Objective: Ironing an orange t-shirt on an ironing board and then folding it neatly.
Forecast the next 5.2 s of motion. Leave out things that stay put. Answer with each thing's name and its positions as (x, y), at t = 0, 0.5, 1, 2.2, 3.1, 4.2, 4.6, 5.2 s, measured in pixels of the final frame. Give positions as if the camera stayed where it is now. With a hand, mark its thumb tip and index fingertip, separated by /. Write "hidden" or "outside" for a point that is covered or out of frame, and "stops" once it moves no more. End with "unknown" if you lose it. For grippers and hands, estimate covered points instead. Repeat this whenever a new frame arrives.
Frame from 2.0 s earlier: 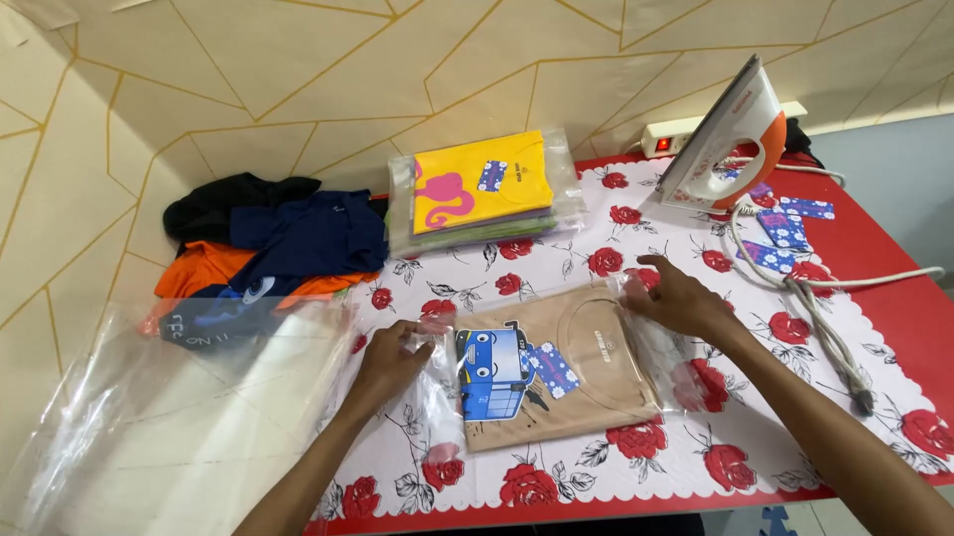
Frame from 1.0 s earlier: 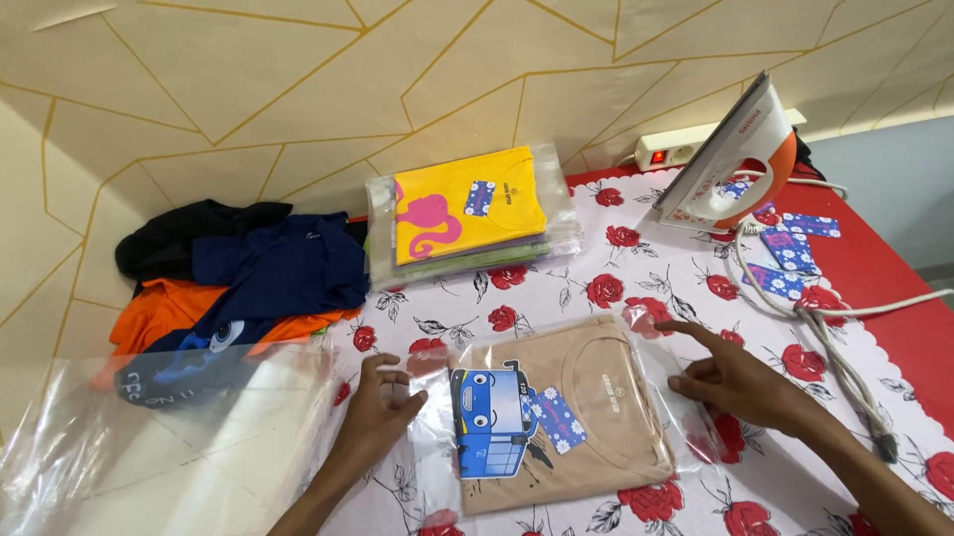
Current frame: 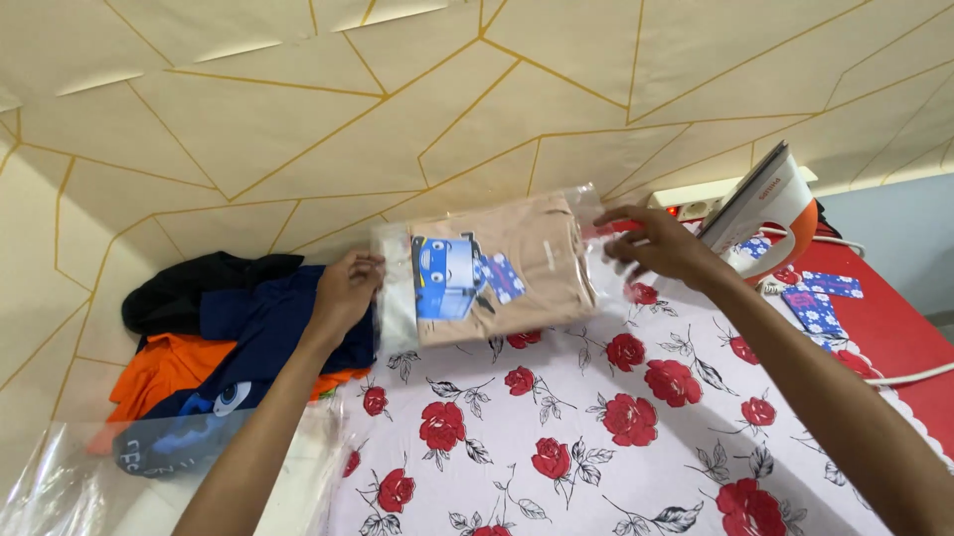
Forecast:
tan t-shirt in clear plastic bag: (498, 271) (479, 238) (592, 478) stops
navy blue t-shirt: (268, 335) (268, 335) (268, 335) (270, 354) (219, 348) (200, 456) stops
orange t-shirt: (167, 369) (167, 369) (167, 369) (167, 369) (167, 369) (103, 262) (219, 239) (464, 352)
left hand: (375, 270)/(379, 259) (385, 261)/(394, 254) (331, 364)/(327, 335) (247, 381)/(220, 356) (190, 357)/(197, 323) outside (3, 54)/outside (368, 248)/(393, 210)
right hand: (609, 251)/(599, 222) (578, 242)/(575, 227) (594, 293)/(589, 262) (580, 417)/(572, 394) (578, 412)/(568, 392) (582, 413)/(568, 390) (577, 410)/(565, 391) (524, 421)/(525, 364)

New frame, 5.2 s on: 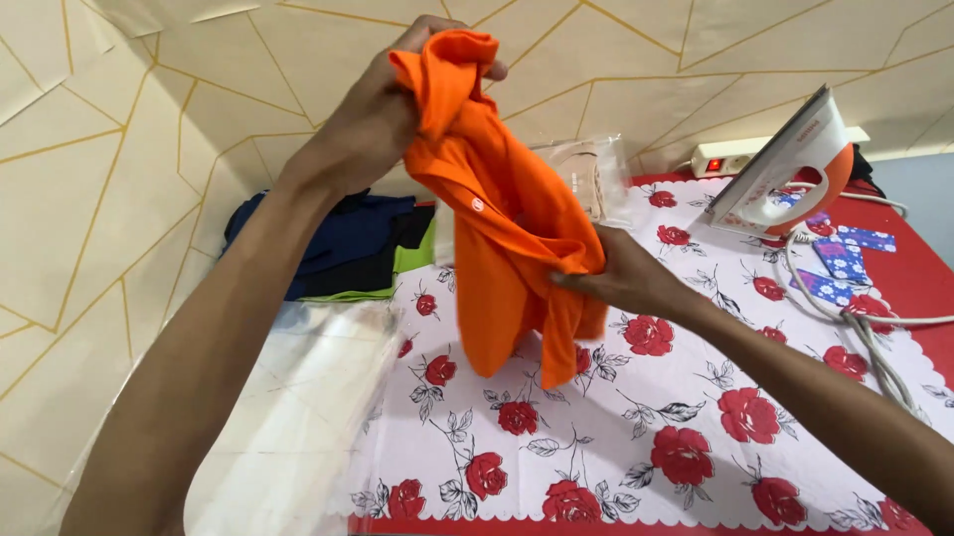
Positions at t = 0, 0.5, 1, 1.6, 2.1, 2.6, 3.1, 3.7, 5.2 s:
orange t-shirt: (507, 223) (512, 261) (596, 261) (610, 173) (612, 355) (628, 424) (626, 423) (632, 417) (616, 422)
left hand: (454, 91)/(474, 64) (390, 85)/(408, 83) (404, 119)/(426, 132) (382, 20)/(390, 53) (418, 360)/(440, 368) (481, 395)/(483, 369) (505, 377)/(480, 328) (521, 312)/(493, 276) (511, 307)/(487, 275)
right hand: (550, 280)/(555, 246) (659, 228)/(665, 262) (758, 161)/(793, 188) (797, 58)/(859, 57) (777, 426)/(772, 420) (725, 432)/(702, 401) (686, 372)/(695, 321) (655, 342)/(665, 294) (639, 340)/(670, 293)

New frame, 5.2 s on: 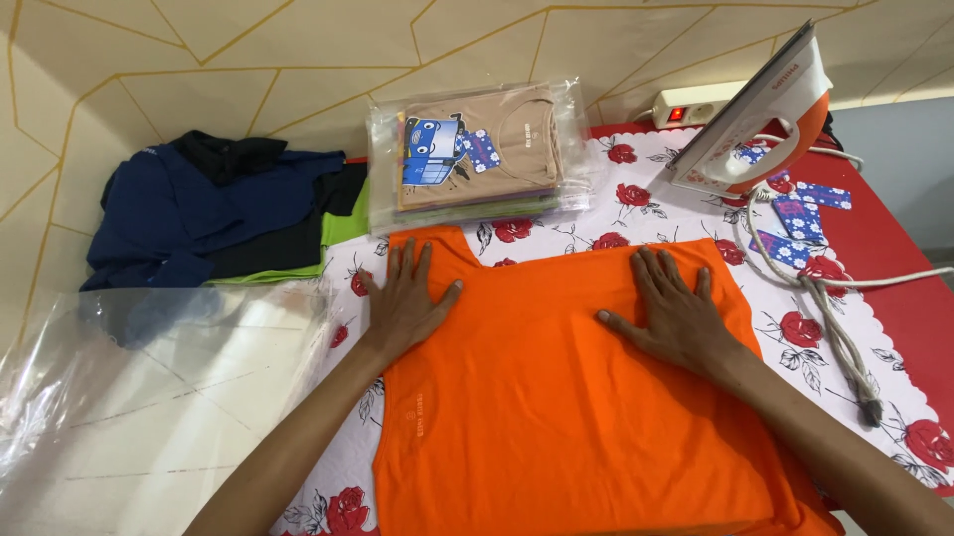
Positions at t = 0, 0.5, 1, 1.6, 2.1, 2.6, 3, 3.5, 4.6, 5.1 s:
white and orange iron: (760, 122) (760, 122) (760, 122) (760, 122) (760, 122) (760, 122) (760, 122) (754, 123) (622, 292) (598, 296)
left hand: (459, 282)/(431, 246) (469, 313)/(448, 268) (450, 447)/(427, 378) (417, 474)/(389, 415) (493, 535)/(474, 460) (410, 526)/(440, 505) outside/(443, 499) outside/(445, 506) (433, 522)/(435, 485) (432, 506)/(419, 465)
right hand: (598, 314)/(631, 260) (599, 296)/(615, 253) (646, 296)/(640, 238) (700, 361)/(672, 261) (719, 379)/(679, 270) (707, 288)/(690, 265) (740, 219)/(750, 195) (793, 122)/(799, 116) (587, 272)/(586, 251) (573, 278)/(559, 266)

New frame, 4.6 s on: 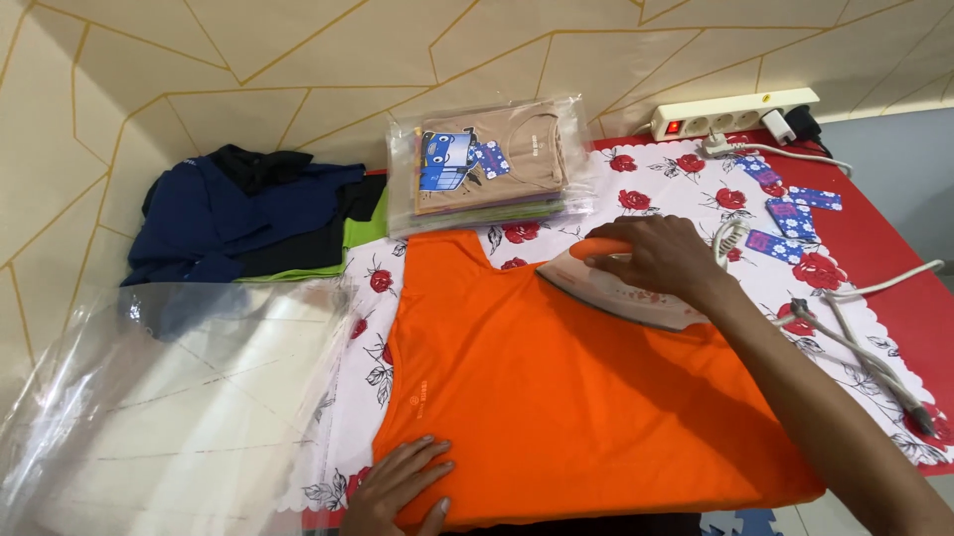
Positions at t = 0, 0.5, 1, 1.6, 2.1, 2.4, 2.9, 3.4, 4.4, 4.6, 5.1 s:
white and orange iron: (626, 283) (603, 287) (569, 306) (526, 297) (481, 305) (477, 304) (474, 319) (469, 318) (666, 296) (709, 298) (677, 297)
left hand: (449, 498)/(451, 463) (448, 482)/(436, 442) (456, 492)/(438, 438) (453, 489)/(432, 433) (447, 483)/(422, 430) (447, 481)/(425, 432) (444, 478)/(424, 429) (437, 469)/(412, 426) (425, 454)/(408, 425) stops
right hand: (592, 261)/(591, 243) (579, 267)/(566, 258) (538, 292)/(532, 275) (488, 283)/(495, 267) (444, 294)/(446, 282) (440, 297)/(444, 278) (440, 311)/(438, 296) (429, 307)/(432, 289) (629, 269)/(637, 247) (674, 263)/(691, 243) (641, 267)/(648, 247)

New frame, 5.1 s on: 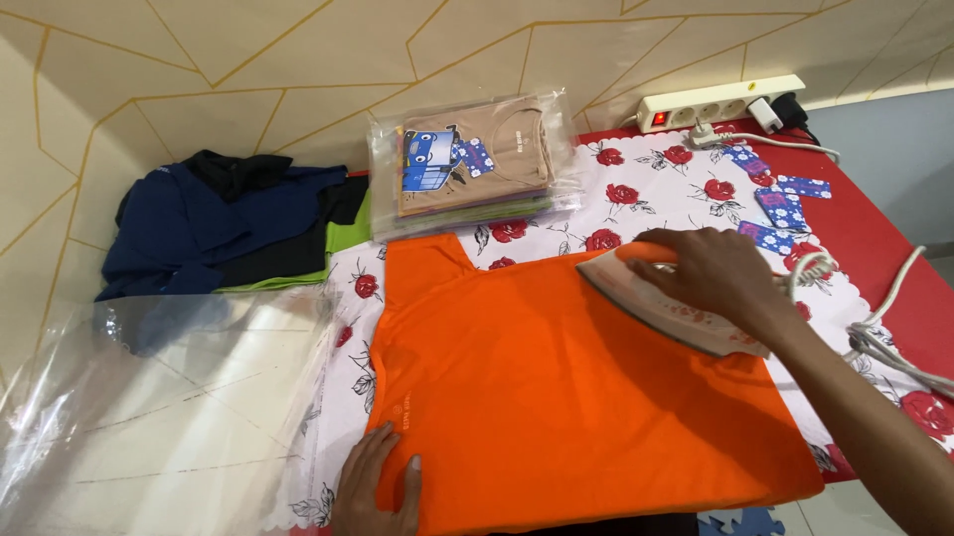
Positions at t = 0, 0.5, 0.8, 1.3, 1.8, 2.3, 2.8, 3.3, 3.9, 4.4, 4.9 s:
white and orange iron: (671, 295) (552, 303) (492, 303) (461, 316) (450, 319) (448, 321) (454, 342) (472, 332) (539, 339) (622, 303) (709, 294)
right hand: (633, 266)/(640, 245) (510, 280)/(516, 266) (452, 286)/(459, 272) (416, 303)/(428, 281) (406, 313)/(409, 287) (402, 310)/(413, 285) (411, 342)/(412, 318) (429, 323)/(443, 298) (503, 330)/(510, 306) (580, 275)/(592, 254) (669, 253)/(697, 231)

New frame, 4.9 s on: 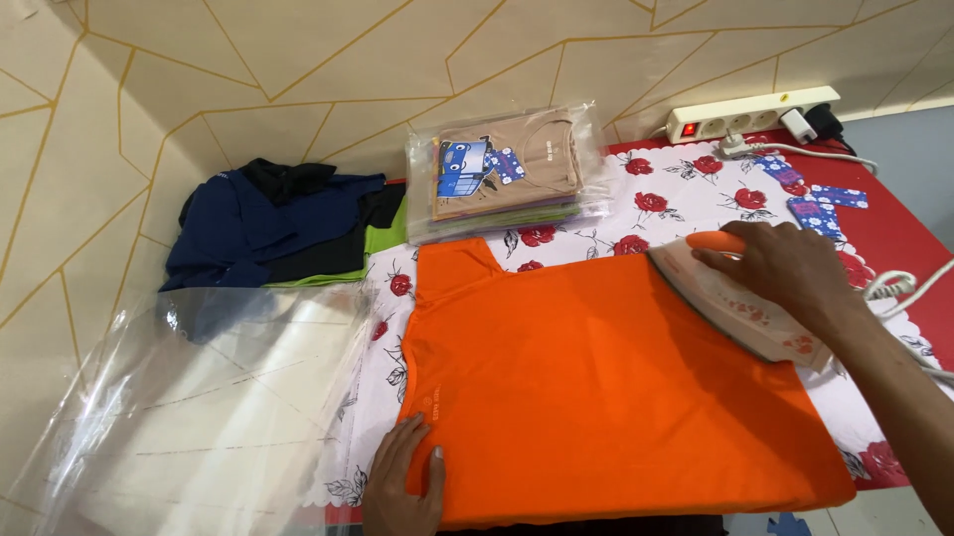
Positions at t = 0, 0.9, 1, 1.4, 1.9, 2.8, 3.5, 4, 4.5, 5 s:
white and orange iron: (738, 298) (719, 302) (707, 298) (663, 344) (640, 291) (596, 324) (598, 289) (681, 411) (732, 288) (731, 289)
right hand: (696, 256)/(726, 237) (676, 277)/(686, 261) (661, 267)/(669, 258) (635, 340)/(618, 323) (596, 274)/(608, 266) (569, 317)/(556, 303) (555, 278)/(558, 264) (650, 410)/(645, 377) (681, 270)/(702, 251) (683, 263)/(709, 254)

